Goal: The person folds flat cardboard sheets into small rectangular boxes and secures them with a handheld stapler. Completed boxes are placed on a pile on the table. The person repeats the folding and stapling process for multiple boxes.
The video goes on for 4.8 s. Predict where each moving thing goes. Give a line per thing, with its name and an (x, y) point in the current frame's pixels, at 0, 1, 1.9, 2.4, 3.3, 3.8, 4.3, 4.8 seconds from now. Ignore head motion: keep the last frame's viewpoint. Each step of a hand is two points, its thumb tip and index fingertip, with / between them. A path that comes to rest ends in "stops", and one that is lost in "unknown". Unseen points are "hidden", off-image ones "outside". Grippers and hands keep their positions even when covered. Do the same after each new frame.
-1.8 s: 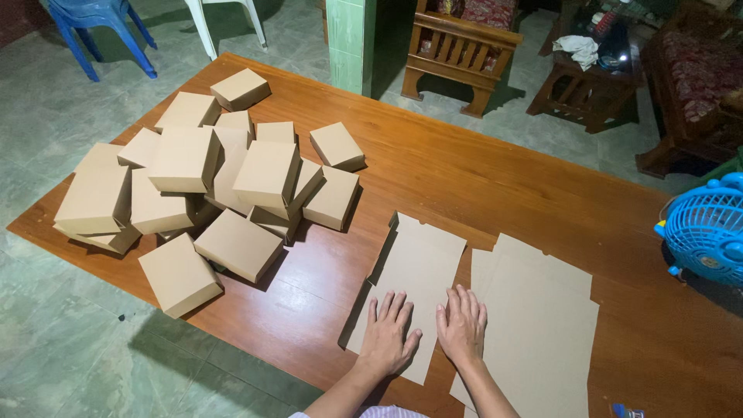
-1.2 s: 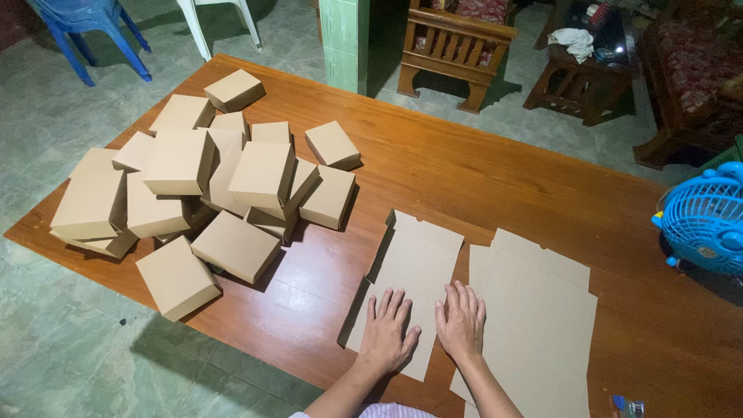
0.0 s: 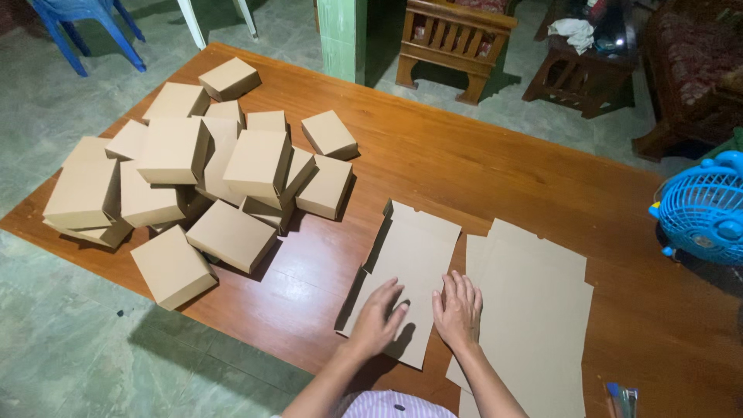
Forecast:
brown cardboard box blank: (404, 273) (402, 283) (413, 270) (448, 281) (466, 282) (463, 278) (457, 281) (449, 282)
small blue and metal stapler: (622, 401) (620, 394) (476, 302) (490, 297) (485, 333) (497, 320) (472, 331) (444, 338)
left hand: (404, 307)/(400, 286) (339, 317)/(333, 307) (383, 313)/(392, 297) (401, 347)/(413, 308) (409, 342)/(404, 306) (396, 365)/(407, 332) (401, 358)/(386, 306) (390, 343)/(371, 311)
right hand: (436, 293)/(446, 276) (599, 395)/(648, 398) (475, 281)/(455, 281) (467, 279)/(475, 285) (452, 307)/(449, 310) (471, 295)/(466, 300) (441, 312)/(439, 310) (433, 349)/(420, 316)

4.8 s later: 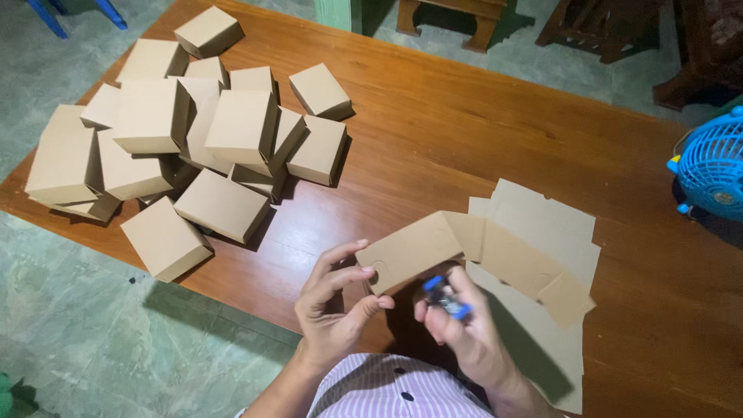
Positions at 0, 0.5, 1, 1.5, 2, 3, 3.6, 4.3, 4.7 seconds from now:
brown cardboard box blank: (453, 242) (452, 267) (445, 261) (473, 277) (488, 280) (481, 276) (460, 256) (405, 313) (397, 319)
small blue and metal stapler: (447, 300) (420, 320) (416, 311) (484, 307) (457, 334) (431, 310) (420, 339) (500, 271) (432, 302)
left hand: (391, 305)/(371, 273) (401, 316)/(389, 293) (410, 321)/(396, 270) (392, 323)/(383, 264) (431, 354)/(437, 258) (432, 328)/(440, 271) (374, 250)/(383, 233) (378, 352)/(390, 257) (385, 356)/(388, 269)
right hand: (436, 309)/(422, 277) (428, 317)/(402, 291) (418, 307)/(403, 298) (491, 273)/(489, 273) (453, 299)/(444, 286) (428, 316)/(433, 298) (422, 347)/(424, 341) (476, 271)/(474, 258) (410, 299)/(417, 286)

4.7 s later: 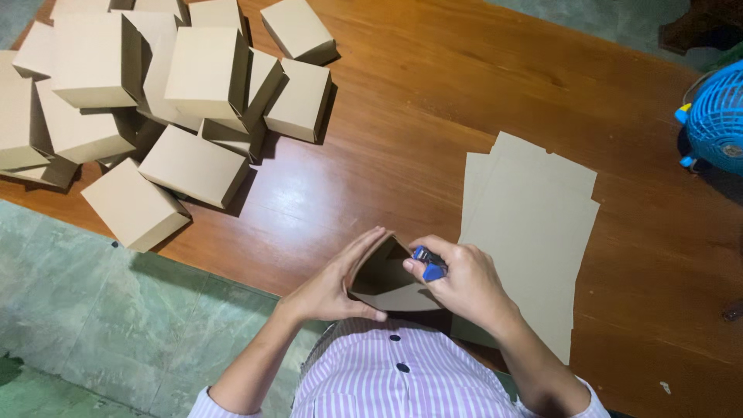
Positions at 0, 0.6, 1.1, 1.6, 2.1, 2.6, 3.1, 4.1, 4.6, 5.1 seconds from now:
brown cardboard box blank: (392, 282) (400, 290) (399, 232) (401, 228) (407, 237) (405, 227) (415, 232) (427, 238) (375, 231) (383, 242)
small blue and metal stapler: (428, 264) (443, 244) (487, 284) (466, 295) (491, 253) (494, 258) (481, 265) (482, 276) (482, 281) (473, 270)
left hand: (380, 318)/(381, 230) (353, 258)/(360, 227) (365, 302)/(374, 262) (365, 318)/(378, 275) (387, 312)/(357, 225) (396, 290)/(325, 193) (411, 270)/(336, 195) (412, 291)/(354, 195) (370, 271)/(315, 187) (368, 298)/(354, 203)
right hand: (405, 262)/(413, 247) (417, 239)/(406, 229) (428, 283)/(439, 235) (423, 268)/(437, 242) (457, 222)/(462, 222) (458, 243)/(463, 220) (444, 265)/(441, 267) (419, 286)/(429, 247) (441, 277)/(437, 261) (423, 287)/(431, 224)

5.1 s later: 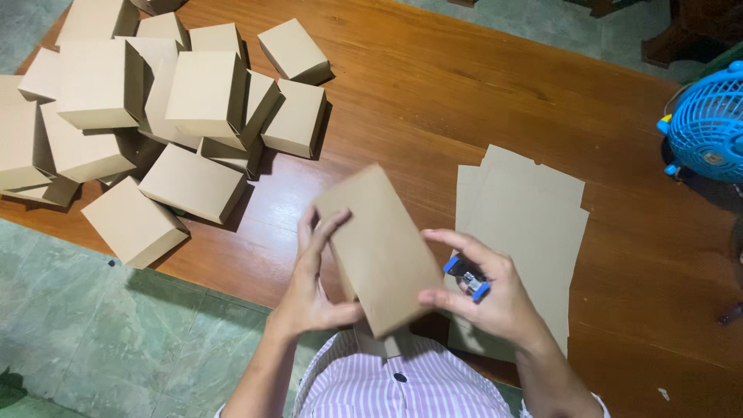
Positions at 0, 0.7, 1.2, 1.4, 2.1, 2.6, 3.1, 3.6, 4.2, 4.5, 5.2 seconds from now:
brown cardboard box blank: (380, 252) (387, 280) (390, 287) (391, 288) (391, 296) (399, 292) (423, 292) (413, 289) (434, 261) (434, 253) (405, 230)
small blue and metal stapler: (467, 278) (435, 247) (442, 267) (453, 244) (436, 245) (451, 248) (450, 252) (466, 296) (424, 322) (419, 311) (449, 258)
left hand: (365, 307)/(351, 214) (365, 265)/(373, 238) (390, 253)/(392, 242) (390, 259)/(391, 241) (388, 253)/(391, 248) (388, 251)/(390, 238) (394, 264)/(394, 230) (399, 306)/(410, 252) (400, 312)/(409, 259) (408, 313)/(416, 258) (399, 297)/(354, 196)
right hand: (418, 296)/(426, 234) (420, 241)/(411, 229) (427, 259)/(416, 246) (425, 246)/(416, 240) (411, 249)/(415, 244) (419, 245)/(422, 235) (416, 253)/(418, 234) (418, 301)/(431, 273) (415, 352)/(407, 295) (407, 337)/(404, 300) (465, 233)/(443, 217)

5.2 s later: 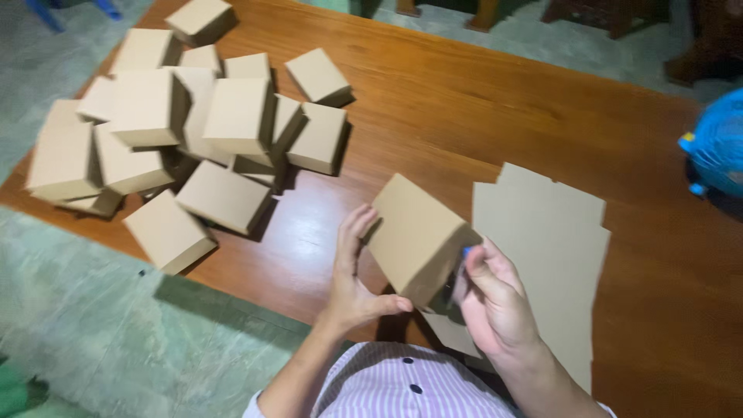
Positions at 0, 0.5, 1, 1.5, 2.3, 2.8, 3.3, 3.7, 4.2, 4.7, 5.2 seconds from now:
brown cardboard box blank: (420, 244) (406, 239) (411, 254) (412, 253) (408, 245) (396, 235) (398, 266) (410, 279) (399, 321) (418, 316) (411, 323)
small blue and metal stapler: (462, 273) (451, 286) (473, 282) (475, 290) (410, 311) (430, 303) (463, 286) (464, 283) (481, 273) (465, 292) (476, 292)
left hand: (413, 308)/(373, 210) (391, 299)/(370, 216) (374, 308)/(374, 218) (378, 321)/(372, 223) (388, 315)/(373, 225) (374, 266)/(364, 208) (387, 258)/(354, 191) (408, 286)/(402, 228) (369, 268)/(378, 257) (400, 310)/(410, 272) (400, 311)/(409, 302)
right hand: (478, 248)/(457, 233) (464, 265)/(432, 255) (440, 279)/(439, 272) (443, 286)/(438, 279) (421, 320)/(403, 295) (416, 341)/(410, 309) (432, 280)/(427, 268) (435, 294)/(438, 277) (452, 291)/(454, 266) (436, 309)/(437, 290) (444, 302)/(452, 289)

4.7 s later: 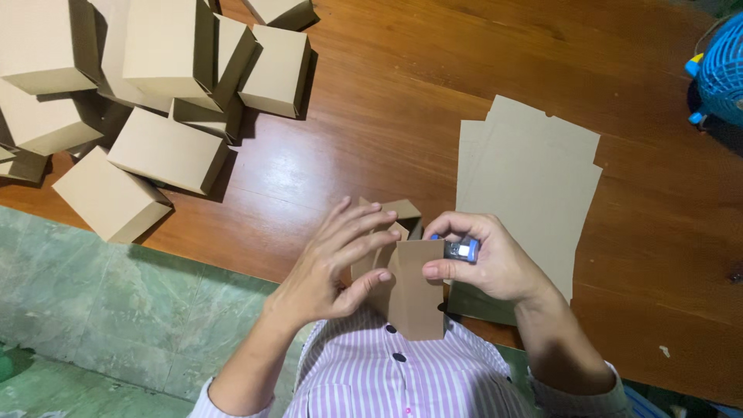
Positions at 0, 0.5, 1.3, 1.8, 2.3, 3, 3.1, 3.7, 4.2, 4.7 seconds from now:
brown cardboard box blank: (406, 279) (399, 284) (400, 285) (397, 201) (432, 218) (429, 217) (425, 217) (424, 216) (412, 210) (414, 205)
small blue and metal stapler: (457, 248) (469, 247) (463, 266) (465, 247) (469, 239) (455, 260) (434, 266) (413, 281) (403, 274) (421, 252)
left hand: (386, 275)/(396, 232) (387, 273)/(396, 262) (396, 271)/(395, 265) (420, 281)/(398, 215) (376, 247)/(383, 230) (385, 275)/(379, 234) (378, 268)/(371, 230) (389, 285)/(382, 250) (398, 289)/(377, 244) (380, 245)/(357, 204)
right hand: (426, 270)/(426, 248) (434, 259)/(443, 245) (430, 272)/(427, 252) (424, 240)/(425, 229) (437, 229)/(442, 240) (426, 246)/(425, 241) (413, 264)/(410, 251) (419, 280)/(390, 256) (404, 276)/(383, 245) (427, 248)/(400, 233)

